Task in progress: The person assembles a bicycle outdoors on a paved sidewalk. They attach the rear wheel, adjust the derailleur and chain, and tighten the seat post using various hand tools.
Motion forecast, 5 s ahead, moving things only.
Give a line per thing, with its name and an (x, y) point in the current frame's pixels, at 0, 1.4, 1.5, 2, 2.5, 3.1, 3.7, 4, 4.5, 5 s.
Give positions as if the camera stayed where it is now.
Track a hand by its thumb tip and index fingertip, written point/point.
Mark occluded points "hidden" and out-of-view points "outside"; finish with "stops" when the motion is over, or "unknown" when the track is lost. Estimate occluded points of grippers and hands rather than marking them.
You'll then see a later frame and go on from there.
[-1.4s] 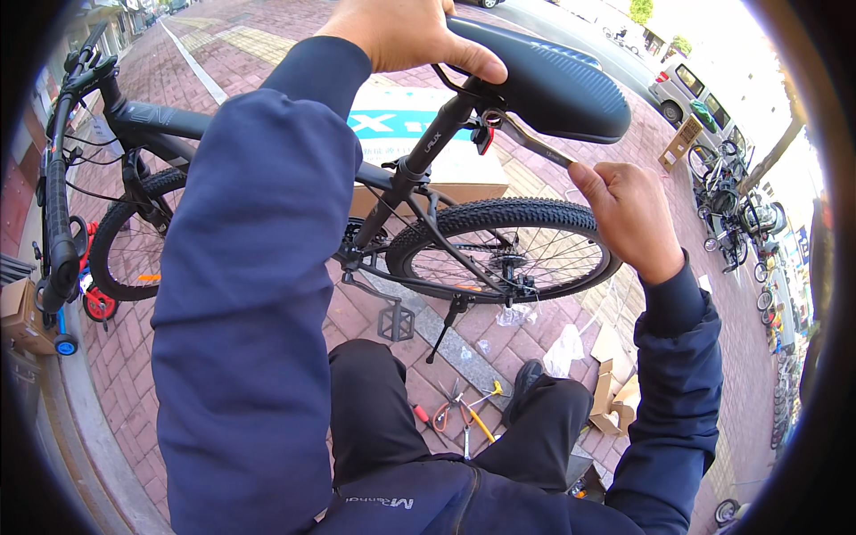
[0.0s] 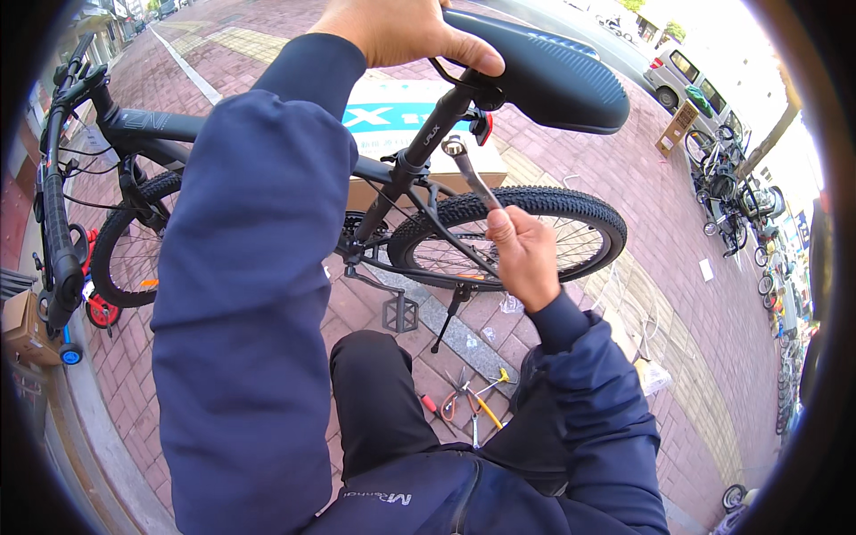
silver metal wrench: (479, 187) (542, 143) (542, 145) (461, 153) (518, 158) (535, 134) (517, 146) (473, 153) (528, 158) (553, 125)
right hand: (488, 211)/(495, 235) (571, 160)/(594, 204) (572, 161)/(592, 203) (442, 185)/(429, 221) (540, 179)/(566, 213) (560, 149)/(599, 181) (538, 170)/(547, 201) (472, 185)/(454, 220) (550, 178)/(572, 214) (581, 131)/(615, 151)

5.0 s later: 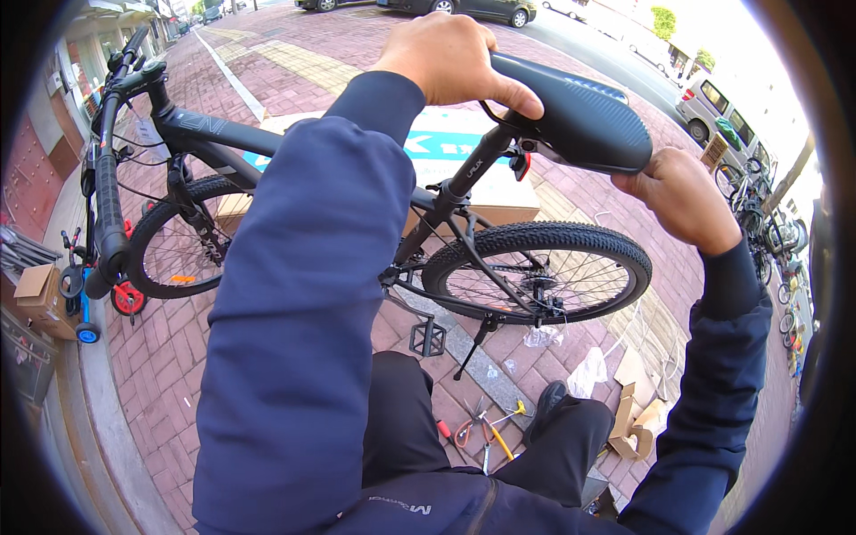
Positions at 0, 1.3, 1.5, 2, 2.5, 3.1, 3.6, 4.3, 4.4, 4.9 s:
silver metal wrench: (586, 165) (532, 198) (517, 191) (561, 189) (574, 162) (575, 164) (546, 186) (553, 191) (561, 184) (569, 170)
left hand: (530, 118)/(470, 68) (512, 142)/(511, 54) (511, 156)/(510, 54) (510, 149)/(509, 51) (505, 139)/(508, 50) (504, 139)/(516, 49) (500, 125)/(507, 55) (501, 140)/(508, 51) (502, 137)/(506, 51) (499, 130)/(514, 52)
right hand: (612, 171)/(642, 191) (525, 220)/(514, 249) (511, 223)/(498, 252) (581, 209)/(597, 237) (607, 171)/(634, 190) (608, 176)/(634, 193) (555, 215)/(552, 243) (572, 215)/(583, 240) (584, 206)/(598, 230) (594, 184)/(619, 213)

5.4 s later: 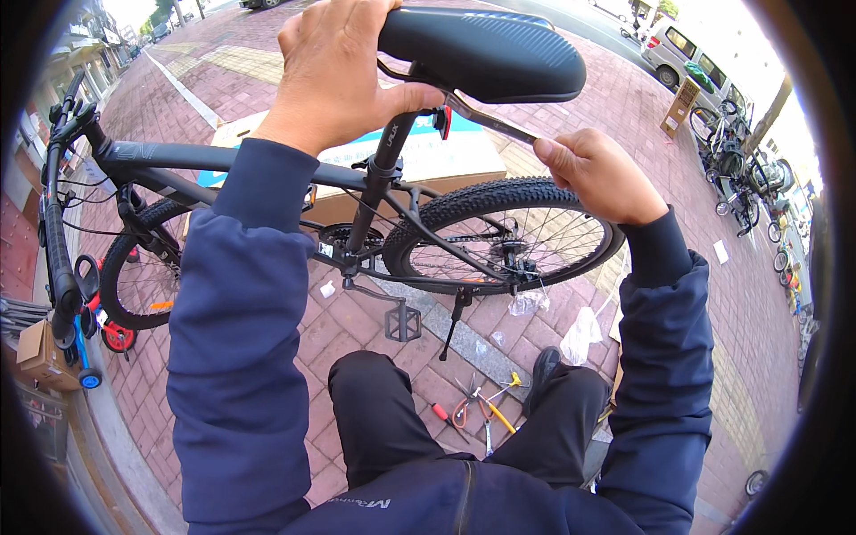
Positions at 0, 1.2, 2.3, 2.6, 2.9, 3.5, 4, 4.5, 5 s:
silver metal wrench: (503, 128) (469, 151) (519, 101) (521, 98) (513, 109) (517, 118) (472, 152) (464, 341) (487, 382)
left hand: (421, 95)/outside (423, 102)/(403, 4) (415, 97)/(400, 1) (414, 96)/(402, 7) (426, 92)/(404, 5) (414, 86)/outside (421, 87)/(399, 1) (423, 92)/outside (418, 163)/(396, 136)
right hand: (530, 141)/(564, 181) (499, 176)/(520, 211) (543, 116)/(587, 120) (551, 121)/(595, 138) (544, 128)/(582, 150) (542, 136)/(577, 160) (486, 176)/(490, 203) (480, 350)/(496, 350) (500, 382)/(501, 377)

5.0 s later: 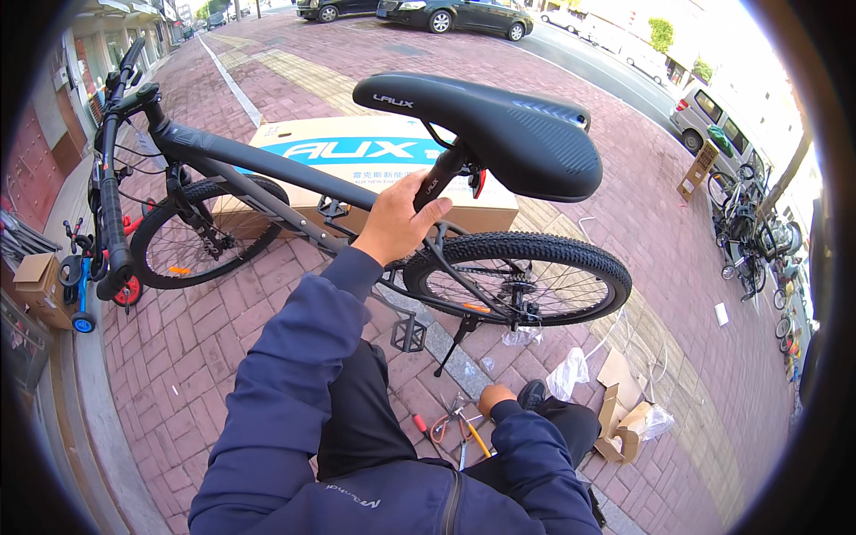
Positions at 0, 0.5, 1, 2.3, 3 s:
left hand: (446, 204)/(432, 176) (393, 77)/(395, 79) (465, 147)/(476, 137) (451, 126)/(468, 114) (461, 127)/(470, 115)
right hand: (483, 405)/(486, 401) (477, 403)/(486, 400) (462, 404)/(474, 402) (589, 130)/(586, 120) (573, 130)/(580, 120)

